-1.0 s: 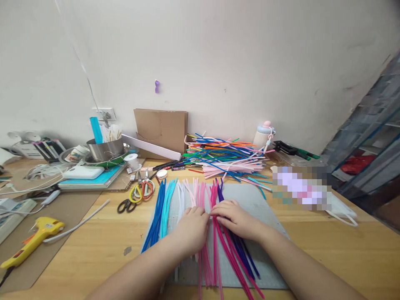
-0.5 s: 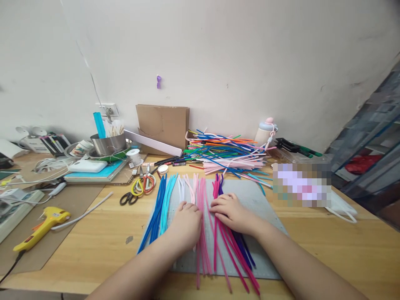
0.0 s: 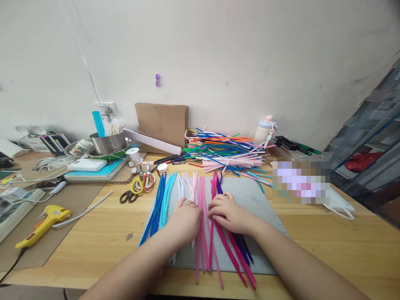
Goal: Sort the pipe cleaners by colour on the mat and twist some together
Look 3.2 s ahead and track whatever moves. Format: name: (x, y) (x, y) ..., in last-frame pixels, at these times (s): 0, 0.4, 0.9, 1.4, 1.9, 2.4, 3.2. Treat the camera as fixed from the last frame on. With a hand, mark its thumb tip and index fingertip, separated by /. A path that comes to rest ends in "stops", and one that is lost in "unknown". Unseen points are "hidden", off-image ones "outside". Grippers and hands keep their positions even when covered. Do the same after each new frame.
dark purple pipe cleaners: (239, 240) (239, 240) (239, 240) (235, 227) (241, 225) (253, 229) (249, 225)
pale pink pipe cleaners: (192, 194) (193, 194) (193, 196) (202, 201) stops
hot pink pipe cleaners: (224, 233) (226, 233) (227, 232) (229, 231) (229, 231) (229, 230) (232, 225)
left hand: (200, 215)/(203, 218) (203, 217)/(209, 215) (205, 218)/(208, 218) (217, 218)/(224, 211) (221, 210)/(224, 209) (214, 209)/(218, 212) (216, 230)/(222, 226)
right hand: (213, 216)/(209, 220) (215, 218)/(208, 221) (221, 214)/(214, 216) (226, 201)/(221, 202) (229, 202)/(228, 203) (225, 207)/(220, 209) (228, 197)/(222, 194)

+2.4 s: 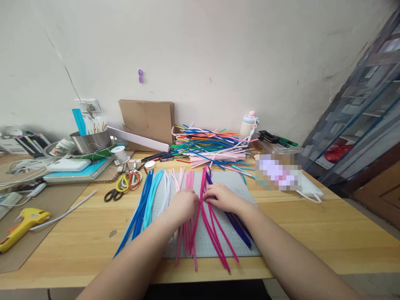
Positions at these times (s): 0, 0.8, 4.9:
left hand: (196, 202)/(201, 206) (194, 221)/(201, 217) (123, 213)/(127, 212)
right hand: (207, 200)/(203, 202) (211, 190)/(206, 188) unknown

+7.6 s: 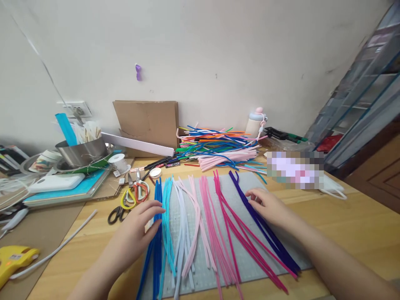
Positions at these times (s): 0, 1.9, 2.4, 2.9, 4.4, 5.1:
dark purple pipe cleaners: (259, 222) (259, 222) (259, 222) (260, 228) (259, 225) (238, 191)
blue pipe cleaners: (156, 237) (156, 237) (156, 237) (154, 245) (160, 240) (217, 241)
turquoise pipe cleaners: (167, 228) (167, 228) (167, 228) (167, 228) (170, 232) (228, 246)
white pipe cleaners: (183, 230) (183, 230) (183, 230) (183, 230) (183, 230) (240, 241)
pale pink pipe cleaners: (198, 218) (198, 218) (198, 218) (198, 218) (198, 218) (242, 228)
medium pink pipe cleaners: (214, 231) (214, 231) (214, 231) (214, 231) (214, 231) (253, 241)
hot pink pipe cleaners: (238, 230) (238, 230) (238, 230) (238, 230) (241, 231) (261, 239)
left hand: (160, 221)/(166, 216) outside outside/(257, 282) (163, 218)/(166, 212) (180, 212)/(175, 197) (233, 208)/(218, 196)

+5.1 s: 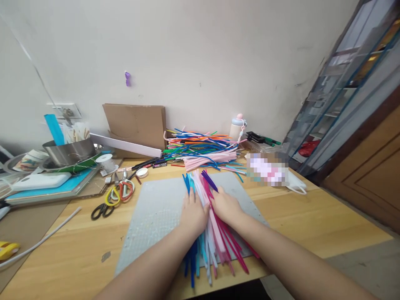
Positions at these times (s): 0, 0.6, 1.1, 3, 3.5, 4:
dark purple pipe cleaners: (214, 188) (251, 206) (214, 230) (160, 211) stops
blue pipe cleaners: (191, 232) (182, 226) (176, 235) (180, 228) (183, 226) (184, 231)
turquoise pipe cleaners: (201, 237) (191, 224) (189, 223) (189, 223) (195, 223) (196, 227)
white pipe cleaners: (208, 230) (211, 222) (211, 222) (211, 222) (211, 222) (212, 217)
pale pink pipe cleaners: (214, 220) (217, 210) stops
medium pink pipe cleaners: (221, 230) (227, 223) stops
hot pink pipe cleaners: (227, 228) (235, 217) stops
left hand: (208, 203)/(197, 193) (193, 206)/(189, 194) (185, 193)/(193, 201) (182, 207)/(178, 193) (202, 210)/(190, 192) (204, 203)/(213, 198)
right hand: (212, 198)/(212, 195) (233, 187)/(223, 181) (195, 211)/(190, 207) unknown

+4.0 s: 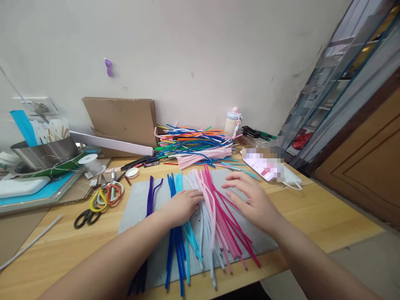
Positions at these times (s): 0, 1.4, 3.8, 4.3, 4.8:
white pipe cleaners: (206, 223) (202, 231) (203, 233) (202, 227) (202, 227)
medium pink pipe cleaners: (223, 223) (223, 223) (231, 215) (238, 217) (236, 216)
hot pink pipe cleaners: (231, 217) (242, 214) (220, 219) stops
left hand: (198, 206)/(208, 199) (204, 206)/(211, 205) (200, 209)/(205, 206) (155, 213)/(161, 208) (140, 208)/(145, 207)
right hand: (227, 195)/(222, 189) (221, 193)/(227, 197) (205, 197)/(205, 185) (220, 186)/(217, 182) (217, 181)/(214, 177)

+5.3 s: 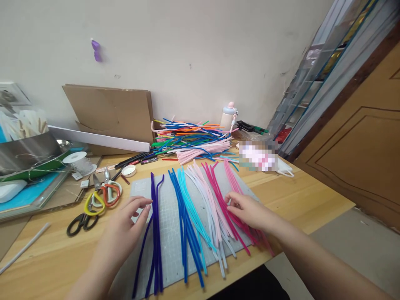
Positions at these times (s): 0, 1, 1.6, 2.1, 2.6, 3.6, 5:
pale pink pipe cleaners: (210, 202) (209, 202) (219, 192) (273, 183) (257, 196) (259, 201) (256, 196)
right hand: (230, 206)/(228, 207) (206, 187)/(208, 185) (209, 172)/(211, 177) (251, 161)/(254, 168) (238, 175)/(241, 173) (234, 175)/(234, 169) (205, 195)/(203, 194)

